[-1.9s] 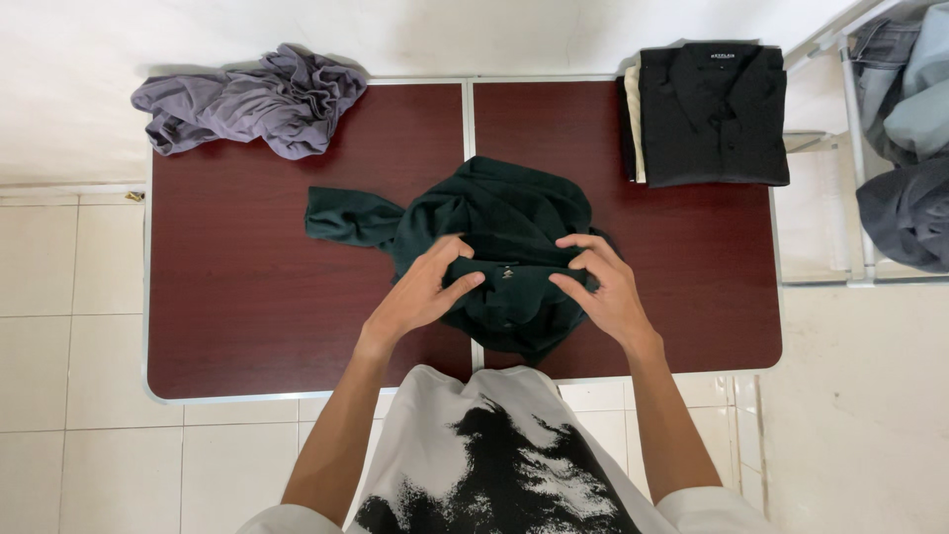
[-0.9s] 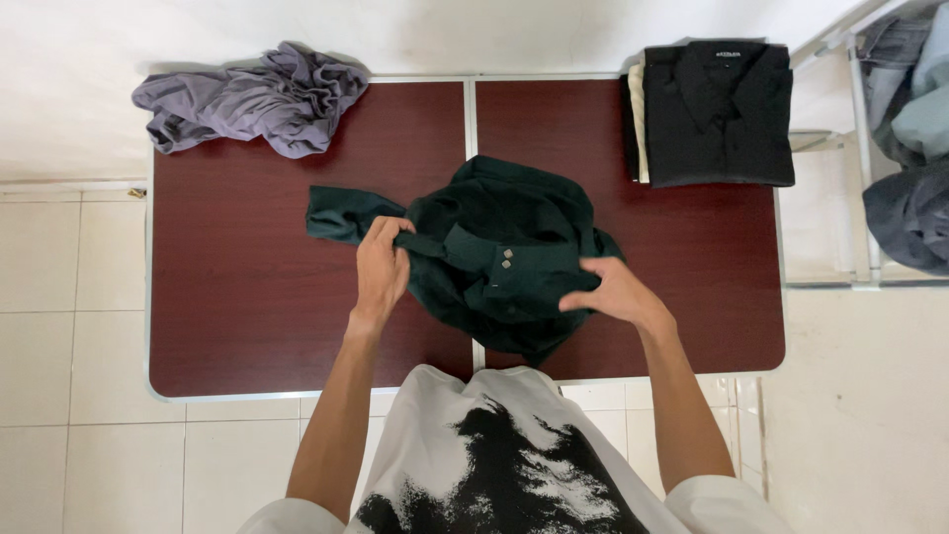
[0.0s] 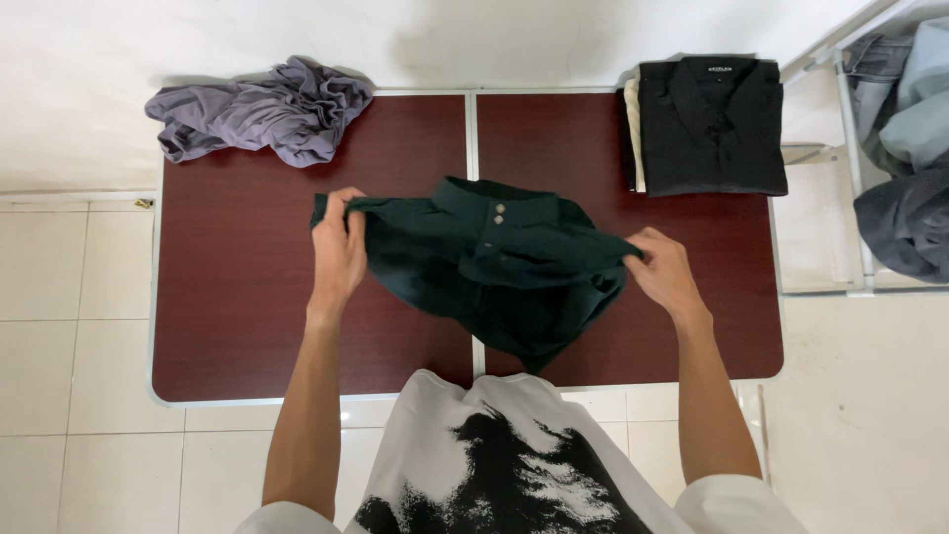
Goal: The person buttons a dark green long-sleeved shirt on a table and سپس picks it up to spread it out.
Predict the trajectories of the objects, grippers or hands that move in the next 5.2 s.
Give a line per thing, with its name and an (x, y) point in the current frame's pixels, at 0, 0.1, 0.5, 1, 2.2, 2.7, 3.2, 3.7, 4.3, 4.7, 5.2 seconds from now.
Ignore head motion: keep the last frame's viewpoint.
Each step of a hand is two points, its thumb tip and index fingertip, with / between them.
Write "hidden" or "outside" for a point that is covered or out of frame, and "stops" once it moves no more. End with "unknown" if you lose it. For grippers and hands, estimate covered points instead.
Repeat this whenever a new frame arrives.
dark green long-sleeved shirt: (492, 261) (497, 263) (497, 273) (504, 269) (505, 276) (506, 281) (510, 269) (514, 272) (520, 271) (514, 275) (532, 259)
left hand: (356, 203)/(365, 203) (377, 222)/(375, 223) (446, 239)/(438, 223) (483, 270)/(477, 259) (457, 274)/(451, 264) (434, 262)/(420, 262) (500, 267)/(495, 265) (491, 254)/(490, 252) (448, 246)/(454, 263) (454, 248)/(458, 264) (520, 263)/(521, 256)
right hand: (622, 254)/(613, 249) (643, 254)/(632, 246) (596, 261)/(590, 253) (539, 257)/(527, 245) (508, 285)/(511, 271) (563, 238)/(565, 234) (530, 239)/(530, 234) (544, 227)/(544, 224) (500, 275)/(497, 262) (538, 251)/(542, 248) (552, 239)/(549, 244)

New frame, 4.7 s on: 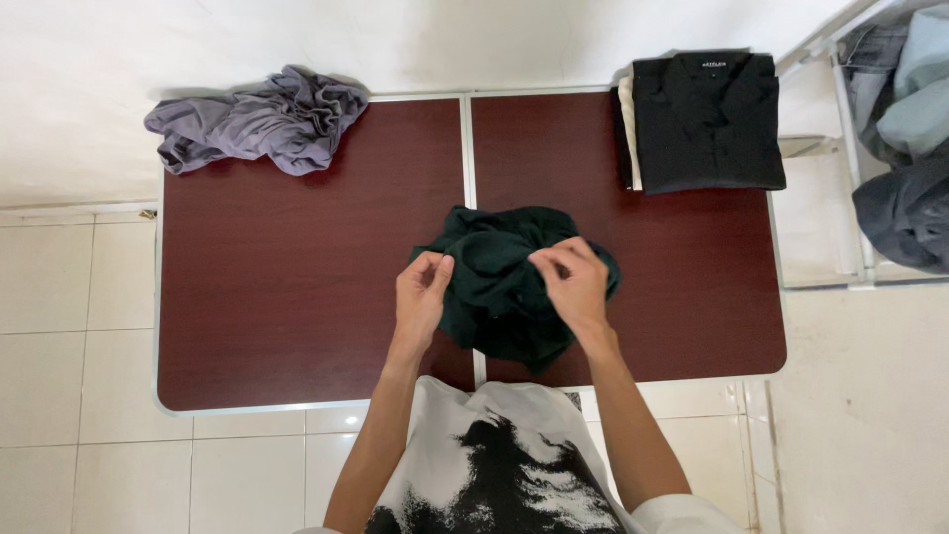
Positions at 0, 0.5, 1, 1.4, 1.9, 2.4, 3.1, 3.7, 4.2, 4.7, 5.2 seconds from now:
dark green long-sleeved shirt: (510, 280) (527, 265) (517, 266) (521, 271) (518, 270) (525, 280) (526, 282) (523, 275) stops
left hand: (449, 255)/(453, 270) (514, 270)/(515, 263) (532, 294)/(518, 290) (524, 308)/(512, 284) (542, 295)/(525, 282) (526, 278)/(522, 273) (486, 247)/(480, 253) (475, 242)/(481, 252) (506, 258)/(507, 255) (472, 305)/(461, 269) (389, 301)/(391, 272)
right hand: (534, 255)/(537, 252) (547, 244)/(544, 248) (570, 267)/(560, 270) (578, 273)/(567, 276) (577, 272)/(564, 274) (559, 289)/(551, 274) (579, 240)/(576, 217) (516, 287)/(513, 277) (519, 280)/(527, 276) (553, 265)/(556, 268) (695, 222)/(688, 219)

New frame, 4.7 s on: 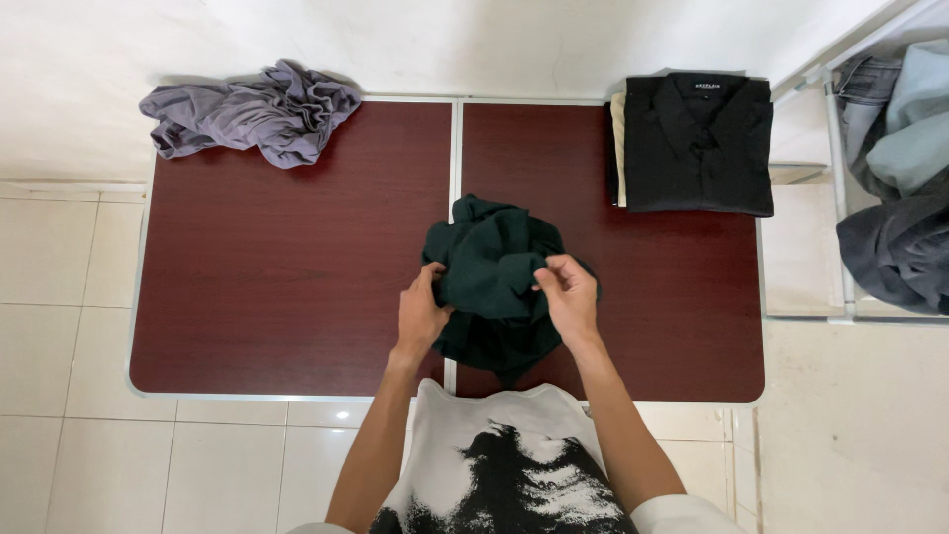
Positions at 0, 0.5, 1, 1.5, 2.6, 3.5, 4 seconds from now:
dark green long-sleeved shirt: (503, 280) (499, 279) (476, 275) (478, 275) (486, 280) stops
left hand: (455, 304)/(445, 267) (373, 294)/(377, 266) (511, 297)/(517, 287) (517, 290)/(518, 274) (497, 267)/(497, 272) (483, 261)/(484, 277) (489, 264)/(491, 259)
right hand: (535, 268)/(537, 271) (674, 233)/(667, 229) (549, 261)/(556, 249) (553, 268)/(556, 264) (510, 281)/(513, 269) (510, 285)/(510, 265) (519, 284)/(520, 276)

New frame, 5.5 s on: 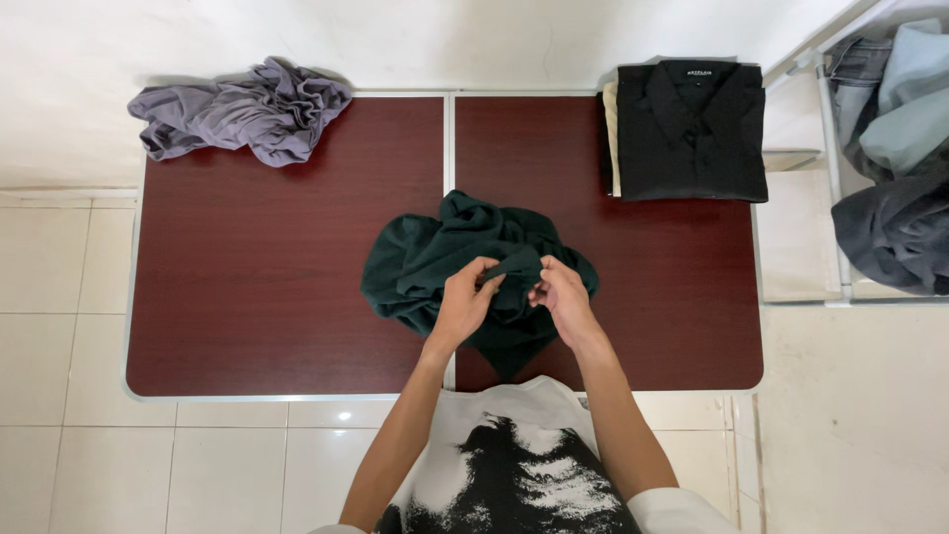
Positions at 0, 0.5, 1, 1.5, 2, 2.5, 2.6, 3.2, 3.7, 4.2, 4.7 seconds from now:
left hand: (502, 275)/(501, 269) (481, 254)/(482, 277) (465, 255)/(478, 264) (474, 265)/(460, 250) (493, 277)/(488, 265) (480, 271)/(481, 262) (493, 279)/(498, 267) (500, 284)/(507, 270) (503, 285)/(502, 258) (506, 289)/(507, 270) (497, 283)/(500, 265)
right hand: (543, 270)/(537, 277) (524, 271)/(529, 261) (512, 274)/(513, 267) (560, 251)/(550, 256) (548, 260)/(547, 268) (557, 263)/(563, 267) (552, 263)/(559, 260) (526, 276)/(521, 266) (520, 286)/(516, 269) stops

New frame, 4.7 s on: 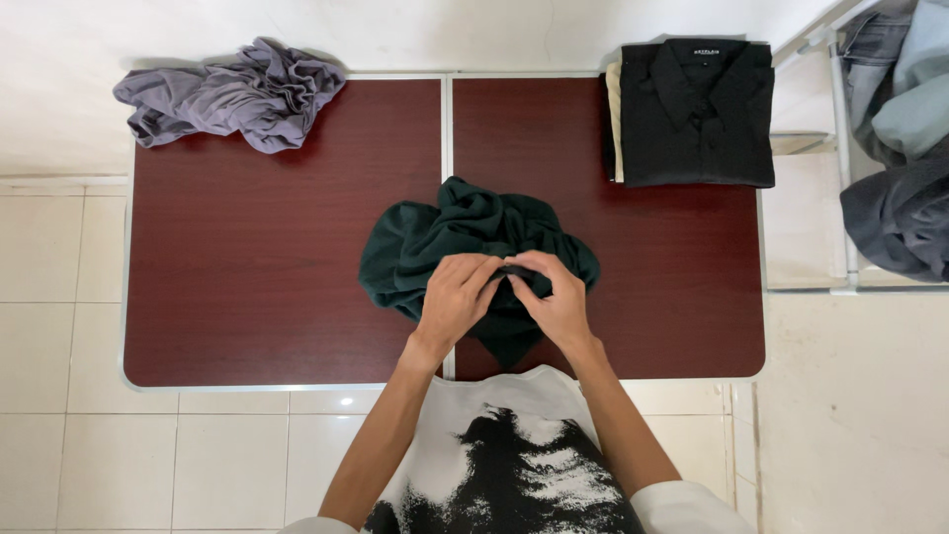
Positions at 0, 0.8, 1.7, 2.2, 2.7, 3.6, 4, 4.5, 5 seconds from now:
dark green long-sleeved shirt: (474, 255) (471, 270) (479, 267) (453, 272) stops
left hand: (496, 278)/(498, 260) (349, 247)/(339, 224) (317, 236)/(306, 230) (480, 264)/(481, 262) (483, 254)/(487, 261) (471, 285)/(471, 261) (469, 276)/(481, 273) (466, 227)/(475, 229) (483, 230)/(492, 232)
right hand: (512, 279)/(515, 261) (544, 279)/(552, 249) (652, 266)/(652, 266) (495, 300)/(495, 294) (522, 283)/(526, 259) (585, 291)/(581, 278) (486, 316)/(478, 304) (532, 261)/(545, 269) (520, 266)/(528, 264)

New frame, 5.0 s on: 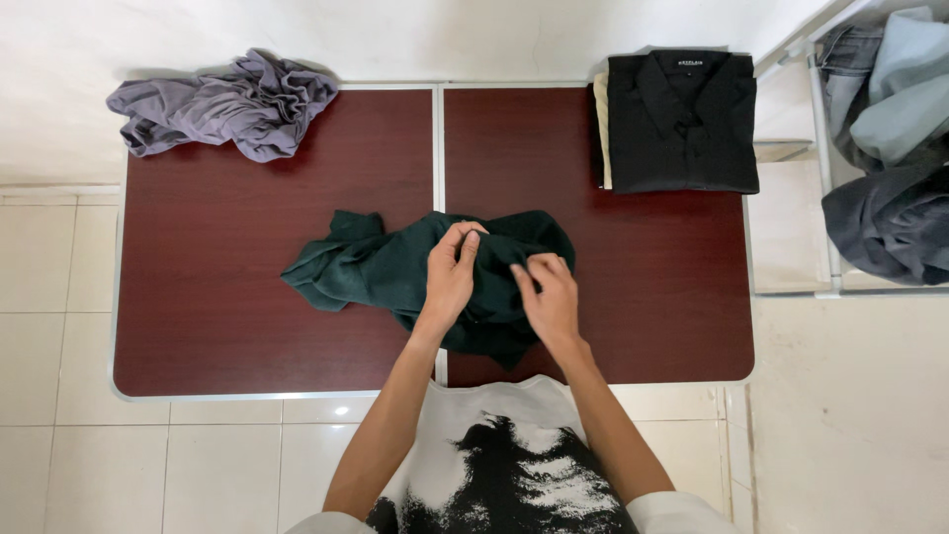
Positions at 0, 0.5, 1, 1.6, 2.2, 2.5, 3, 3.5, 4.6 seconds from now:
dark green long-sleeved shirt: (449, 277) (439, 272) (438, 272) (449, 270) (454, 269) (443, 265) (447, 267) (446, 267) (473, 267)
left hand: (477, 231)/(486, 233) (526, 283)/(527, 275) (523, 282)/(514, 279) (455, 229)/(453, 232) (460, 235)/(457, 228) (523, 261)/(537, 251) (526, 289)/(496, 259) (518, 276)/(514, 270) (455, 278)/(437, 276)
right hand: (514, 267)/(521, 265) (563, 241)/(552, 264) (563, 239)/(552, 258) (535, 271)/(538, 261) (556, 263)/(557, 250) (523, 268)/(512, 281) (544, 261)/(535, 278) (563, 258)/(542, 267) (631, 250)/(629, 236)

